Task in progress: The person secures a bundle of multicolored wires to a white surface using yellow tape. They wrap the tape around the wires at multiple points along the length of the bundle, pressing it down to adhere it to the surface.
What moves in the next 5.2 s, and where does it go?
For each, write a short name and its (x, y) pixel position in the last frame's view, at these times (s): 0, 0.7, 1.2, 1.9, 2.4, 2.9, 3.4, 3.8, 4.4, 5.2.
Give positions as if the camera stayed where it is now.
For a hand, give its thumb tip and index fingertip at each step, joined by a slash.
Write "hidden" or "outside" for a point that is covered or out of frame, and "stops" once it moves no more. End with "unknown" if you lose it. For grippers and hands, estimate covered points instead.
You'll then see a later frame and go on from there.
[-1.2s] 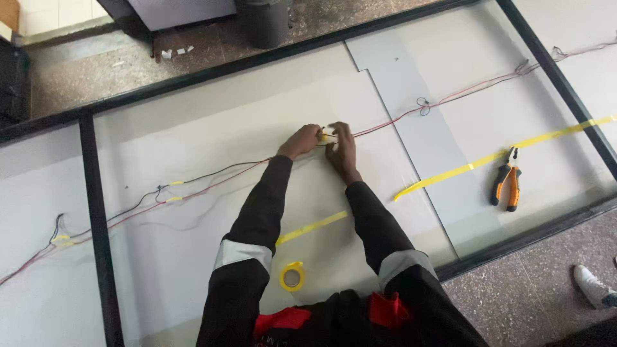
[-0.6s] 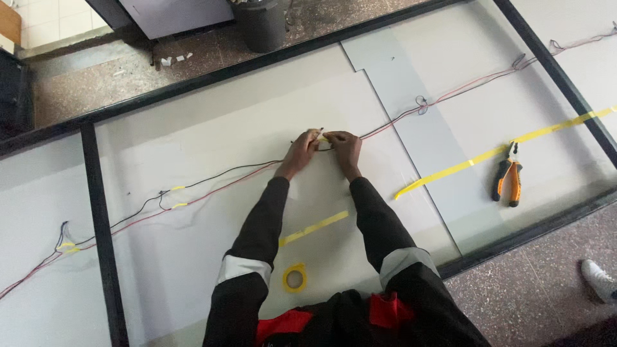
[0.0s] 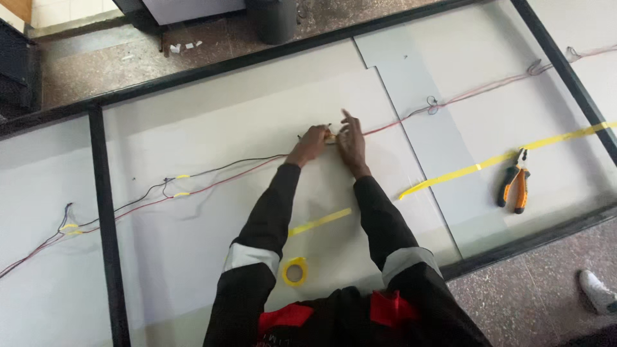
left hand: (324, 136)/(328, 134) (334, 137)/(333, 121) (331, 136)/(331, 138) (331, 131)/(331, 130) (333, 140)/(332, 137) (317, 152)/(317, 145) (312, 227)/(309, 225) (309, 228)/(306, 225) (337, 222)/(337, 222) (349, 202)/(344, 197)
right hand: (337, 134)/(341, 114) (335, 126)/(336, 130) (337, 123)/(341, 121) (333, 131)/(335, 133) (334, 134)/(333, 137) (346, 144)/(349, 132) (370, 176)/(368, 174) (369, 177)/(366, 176) (370, 177)/(367, 176) (379, 173)/(375, 172)

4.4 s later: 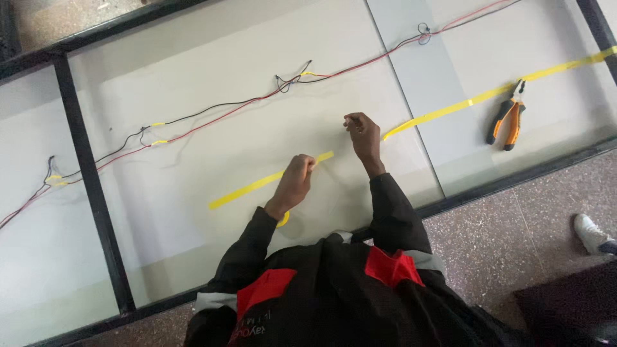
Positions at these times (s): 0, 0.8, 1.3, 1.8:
left hand: (313, 166)/(314, 166) (322, 143)/(317, 138) (323, 184)/(316, 179) (322, 179)/(323, 173)

